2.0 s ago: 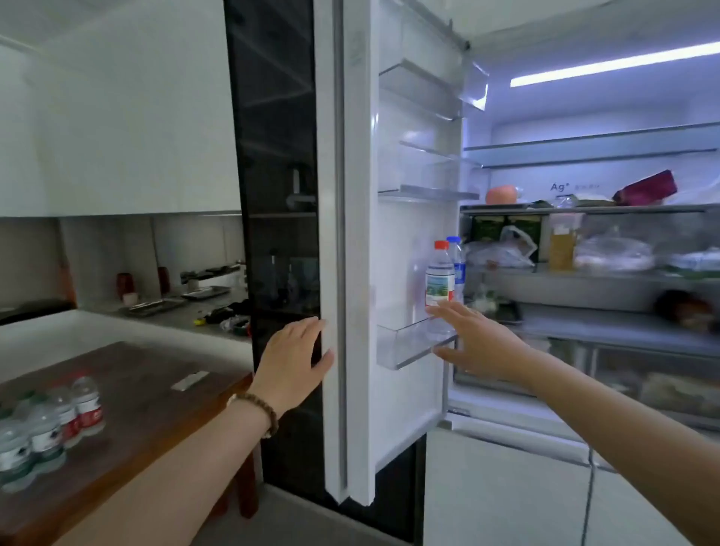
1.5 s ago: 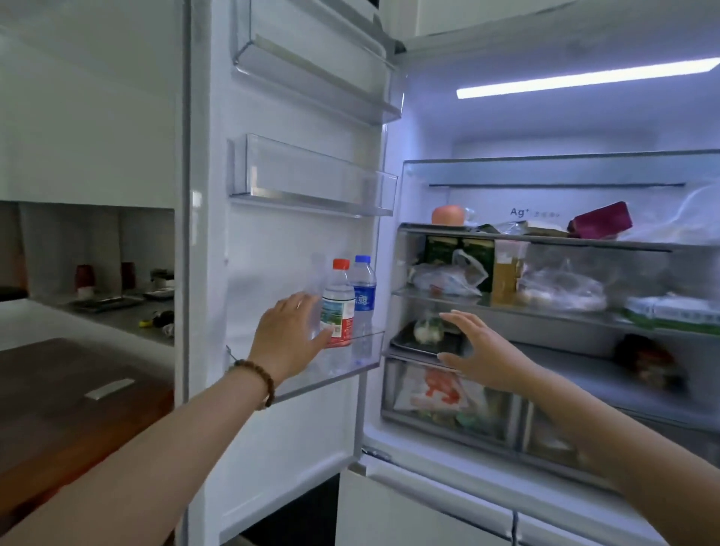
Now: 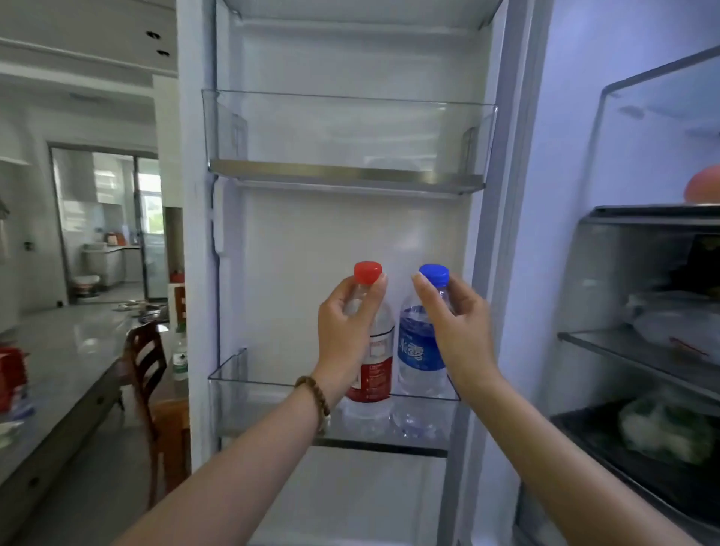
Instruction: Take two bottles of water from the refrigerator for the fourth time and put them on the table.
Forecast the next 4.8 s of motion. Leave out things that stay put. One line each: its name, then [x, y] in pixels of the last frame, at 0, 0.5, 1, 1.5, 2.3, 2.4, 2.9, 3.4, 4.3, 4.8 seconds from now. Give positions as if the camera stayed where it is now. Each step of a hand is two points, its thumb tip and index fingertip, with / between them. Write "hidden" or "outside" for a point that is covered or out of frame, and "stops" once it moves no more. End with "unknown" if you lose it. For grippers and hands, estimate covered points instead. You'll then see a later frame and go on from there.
red-capped water bottle: [370, 351] [313, 267] outside outside [136, 301] [149, 302] [202, 323] [216, 341] [215, 349] [215, 349]
blue-capped water bottle: [421, 352] [383, 282] [57, 291] [26, 315] [167, 301] [177, 302] [225, 328] [236, 343] [230, 346] [229, 346]
left hand: [386, 276]/[385, 276] [314, 173]/[326, 182] outside/[7, 195] outside [144, 270]/[138, 278] [156, 274]/[152, 279] [208, 303]/[206, 301] [220, 325]/[219, 321] [216, 331]/[216, 330] [216, 326]/[218, 320]
right hand: [419, 276]/[415, 273] [388, 179]/[383, 181] [52, 183]/[73, 180] [16, 241]/[13, 247] [165, 267]/[165, 266] [175, 270]/[178, 269] [217, 305]/[225, 306] [231, 324]/[236, 323] [224, 327]/[229, 326] [228, 324]/[238, 323]

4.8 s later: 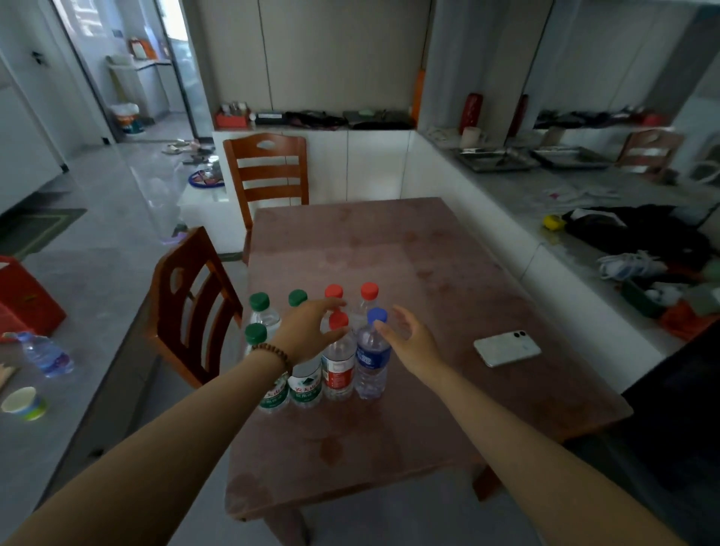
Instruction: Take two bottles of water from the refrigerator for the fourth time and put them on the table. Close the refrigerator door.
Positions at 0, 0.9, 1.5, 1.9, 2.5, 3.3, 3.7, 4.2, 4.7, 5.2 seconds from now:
left hand: [346, 328]/[343, 302] outside unknown

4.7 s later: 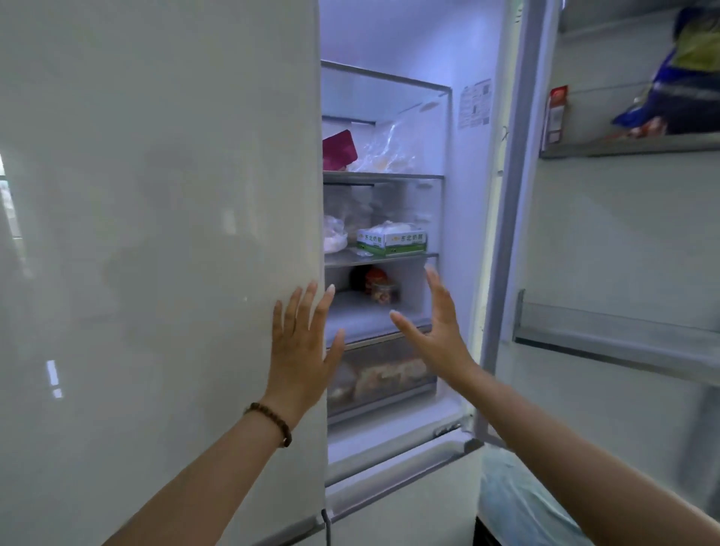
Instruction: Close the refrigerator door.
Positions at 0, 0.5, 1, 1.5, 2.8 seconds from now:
white right refrigerator door: [619, 236] [619, 236] [606, 233] [617, 246] [422, 208]
left hand: [339, 328]/[329, 288] [653, 325]/[601, 286] outside outside/[689, 299] [351, 284]/[327, 236]
right hand: [394, 310]/[428, 261] outside outside outside [366, 311]/[377, 265]

